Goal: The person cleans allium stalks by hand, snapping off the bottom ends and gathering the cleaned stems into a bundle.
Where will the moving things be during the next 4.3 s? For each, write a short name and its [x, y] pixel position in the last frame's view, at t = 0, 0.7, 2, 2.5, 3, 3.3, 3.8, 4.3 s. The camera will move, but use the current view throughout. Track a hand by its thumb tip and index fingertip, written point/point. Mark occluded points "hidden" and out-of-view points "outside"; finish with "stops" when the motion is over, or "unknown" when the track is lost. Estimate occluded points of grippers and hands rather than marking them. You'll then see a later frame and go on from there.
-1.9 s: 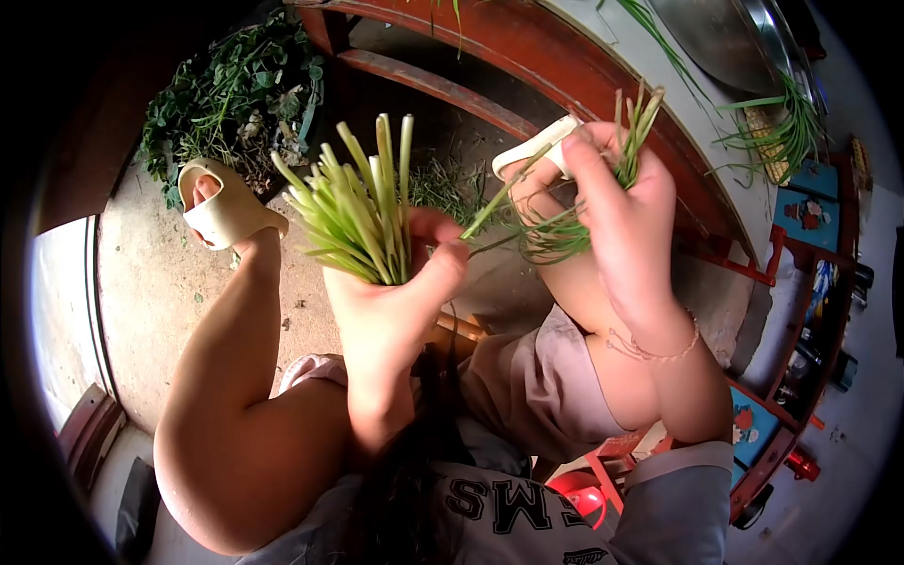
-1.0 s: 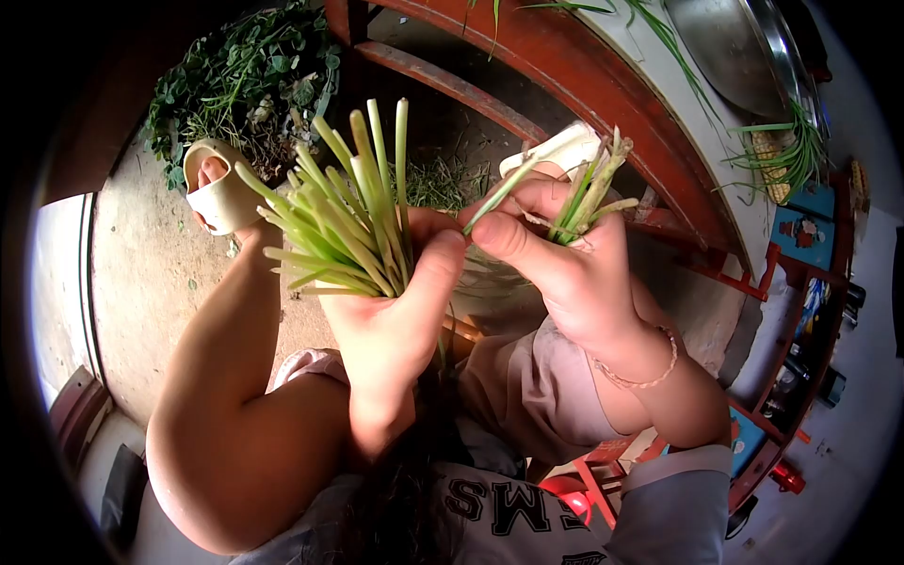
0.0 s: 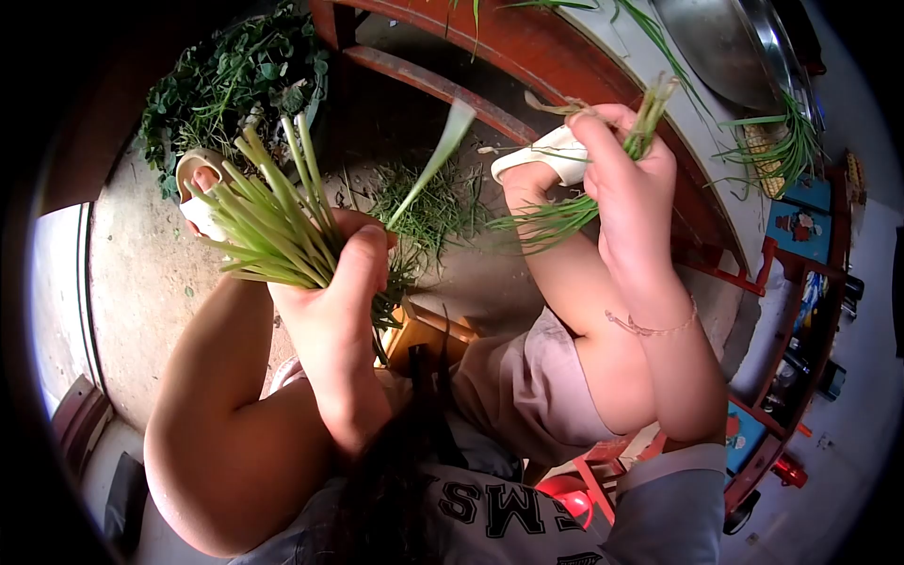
large bundle of pale-stemmed green allium stalks: [294, 237] [350, 235] [399, 276] [403, 268] [398, 268] [397, 268] [407, 276] [397, 270]
small bunch of brown-ended allium stalks: [631, 153] [536, 172] [598, 216] [624, 188] [610, 212] [597, 216] [621, 224] [613, 230]
left hand: [372, 227]/[372, 227] [399, 228]/[430, 209] [447, 273]/[456, 227] [432, 276]/[461, 240] [429, 280]/[455, 240] [434, 274]/[449, 239] [451, 271]/[475, 236] [435, 277]/[453, 239]
right hand: [580, 118]/[584, 127] [425, 195]/[436, 196] [445, 226]/[455, 184] [537, 135]/[498, 155] [498, 227]/[477, 178] [471, 217]/[474, 200] [499, 225]/[500, 199] [485, 229]/[471, 195]

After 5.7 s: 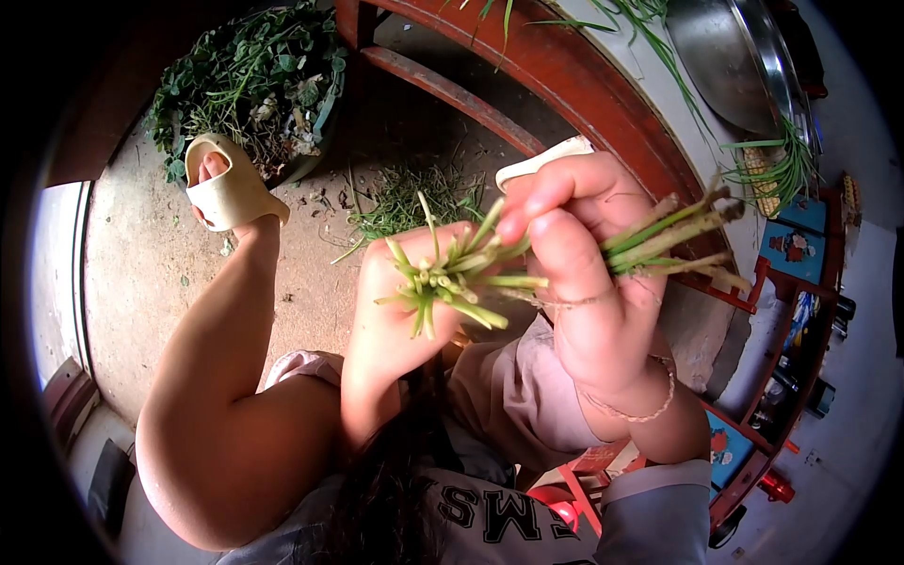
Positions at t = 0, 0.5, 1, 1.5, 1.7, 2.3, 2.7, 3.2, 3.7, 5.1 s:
large bundle of pale-stemmed green allium stalks: [438, 277] [385, 227] [348, 227] [375, 237] [367, 233] [306, 241] [273, 244] [327, 235] [329, 229] [361, 245]
small bunch of brown-ended allium stalks: [647, 242] [639, 190] [542, 204] [507, 234] [511, 229] [614, 200] [654, 207] [555, 228] stops
left hand: [476, 274]/[496, 248] [458, 235]/[474, 222] [434, 218]/[432, 197] [485, 242]/[461, 215] [465, 230]/[447, 214] [349, 205]/[351, 196] [297, 202]/[313, 190] [394, 219]/[392, 209] [414, 225]/[401, 224] [458, 241]/[453, 235]
right hand: [535, 225]/[527, 211] [584, 164]/[580, 173] [519, 245]/[479, 223] [493, 265]/[498, 255] [502, 260]/[506, 254] [590, 193]/[593, 202] [654, 163]/[642, 169] [481, 245]/[492, 237] [471, 259]/[480, 258] [486, 252]/[500, 258]

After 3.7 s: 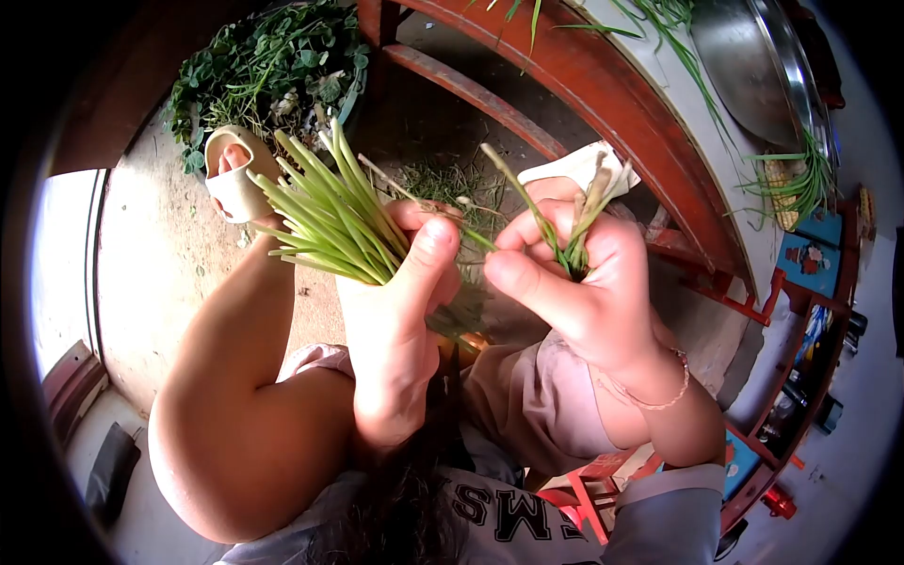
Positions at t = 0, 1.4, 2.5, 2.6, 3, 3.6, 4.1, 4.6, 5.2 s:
large bundle of pale-stemmed green allium stalks: [353, 229] [385, 246] [362, 251] [359, 252] [345, 255] [302, 242] [347, 242] [353, 249] [348, 237]
small bunch of brown-ended allium stalks: [575, 247] [576, 241] [555, 252] [554, 252] [555, 253] [560, 240] [553, 248] [554, 246] [546, 246]
left hand: [439, 228]/[426, 226] [483, 246]/[479, 239] [470, 251]/[457, 249] [471, 253]/[456, 251] [442, 242]/[440, 252] [386, 209]/[375, 205] [454, 240]/[446, 226] [454, 237]/[457, 229] [436, 224]/[441, 221]
right hand: [496, 265]/[505, 264] [512, 258]/[525, 265] [487, 270]/[486, 262] [486, 264]/[485, 257] [482, 264]/[484, 264] [496, 253]/[492, 259] [484, 264]/[482, 271] [491, 260]/[482, 284] [494, 260]/[485, 289]

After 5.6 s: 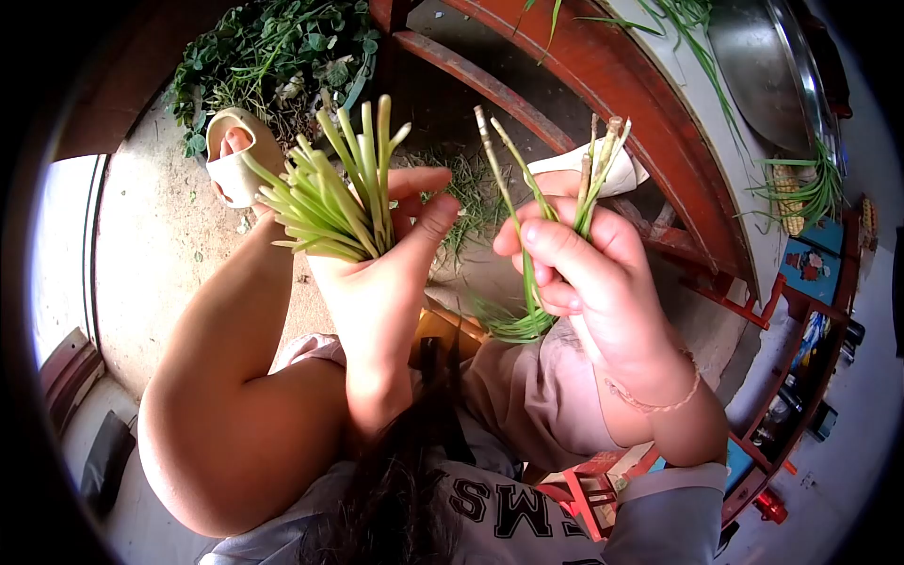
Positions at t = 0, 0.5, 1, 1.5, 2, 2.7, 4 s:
large bundle of pale-stemmed green allium stalks: [343, 209] [410, 221] [408, 225] [392, 215] [360, 211] [376, 234] [338, 225]
small bunch of brown-ended allium stalks: [579, 226] [595, 228] [595, 230] [641, 202] [635, 190] [586, 227] [682, 167]
left hand: [448, 192]/[433, 193] [503, 245]/[472, 187] [505, 248]/[486, 224] [473, 240]/[462, 226] [447, 231]/[443, 223] [476, 244]/[466, 233] [428, 224]/[434, 222]
right hand: [528, 226]/[506, 246] [545, 223]/[522, 224] [524, 231]/[520, 231] [590, 183]/[576, 192] [576, 175]/[577, 169] [501, 230]/[499, 230] [655, 126]/[664, 153]

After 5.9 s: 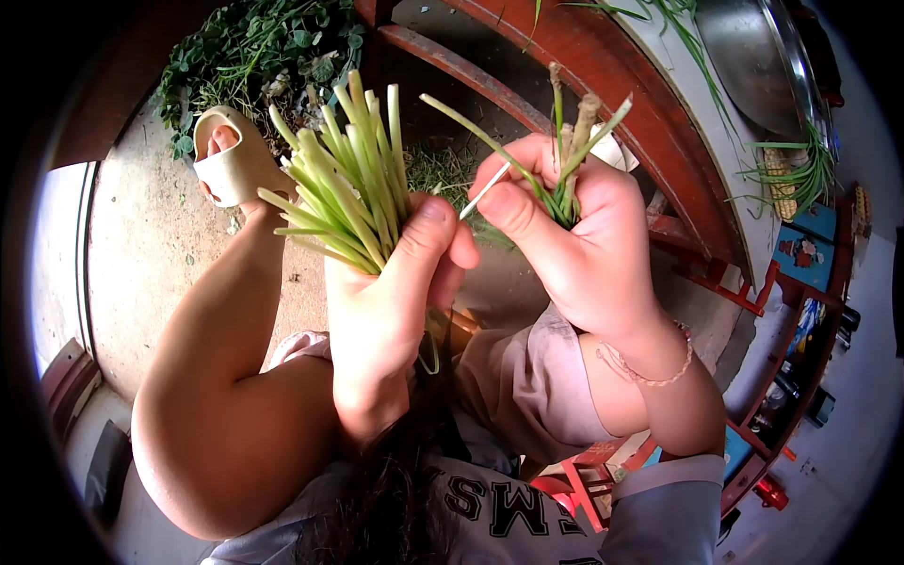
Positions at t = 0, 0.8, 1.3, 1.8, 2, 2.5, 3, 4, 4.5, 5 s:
large bundle of pale-stemmed green allium stalks: hidden [358, 202] [448, 210] [401, 227] [393, 221] [373, 209] [380, 195] [337, 215] [335, 218] [345, 211]
small bunch of brown-ended allium stalks: [566, 191] [602, 180] [627, 155] [621, 162] [607, 182] [594, 187] [579, 205] [546, 185] [588, 195] [615, 171]
right hand: [490, 189]/[490, 194] [527, 157]/[523, 170] [534, 140]/[526, 141] [587, 125]/[574, 153] [588, 153]/[568, 167] [529, 192]/[518, 189] [500, 216]/[498, 197] [503, 180]/[488, 179] [482, 206]/[489, 192] [538, 153]/[538, 155]

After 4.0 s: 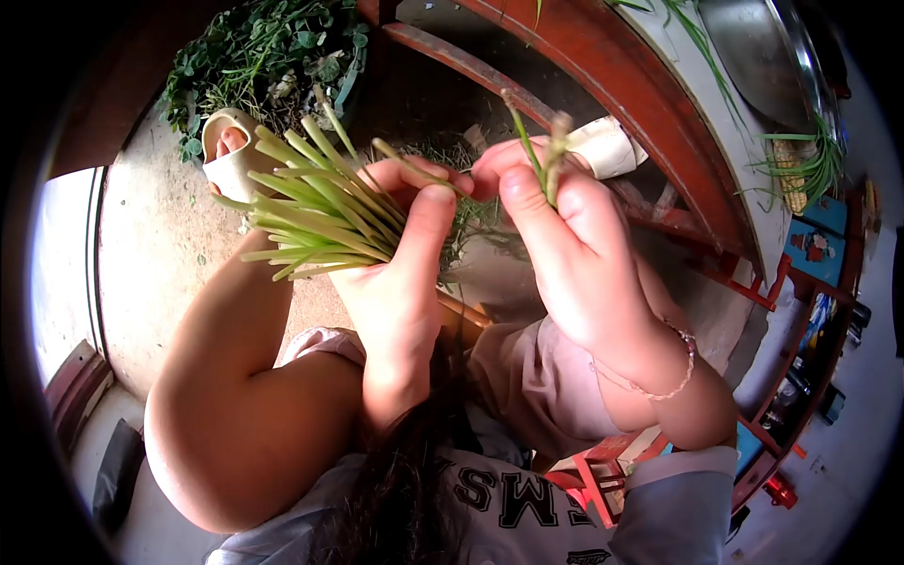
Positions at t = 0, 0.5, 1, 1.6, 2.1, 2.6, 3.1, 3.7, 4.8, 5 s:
large bundle of pale-stemmed green allium stalks: [343, 215] [341, 218] [351, 211] [364, 214] [335, 211] [350, 219] [342, 224] [348, 222] [356, 206] [394, 206]
small bunch of brown-ended allium stalks: [551, 181] [593, 190] [619, 165] [631, 162] [592, 170] [569, 189] [573, 188] [593, 174] [653, 160] [667, 192]
left hand: [444, 193]/[434, 171] [466, 204]/[445, 180] [459, 198]/[453, 179] [468, 220]/[458, 198] [444, 197]/[433, 188] [441, 198]/[447, 196] [432, 196]/[440, 210] [442, 208]/[438, 204] [436, 190]/[439, 194] [467, 197]/[470, 200]
right hand: [507, 176]/[494, 175] [486, 202]/[493, 188] [542, 149]/[542, 150] [557, 136]/[568, 146] [504, 176]/[504, 157] [475, 190]/[480, 192] [495, 189]/[493, 188] [518, 169]/[515, 176] [567, 143]/[553, 133] [578, 168]/[567, 169]

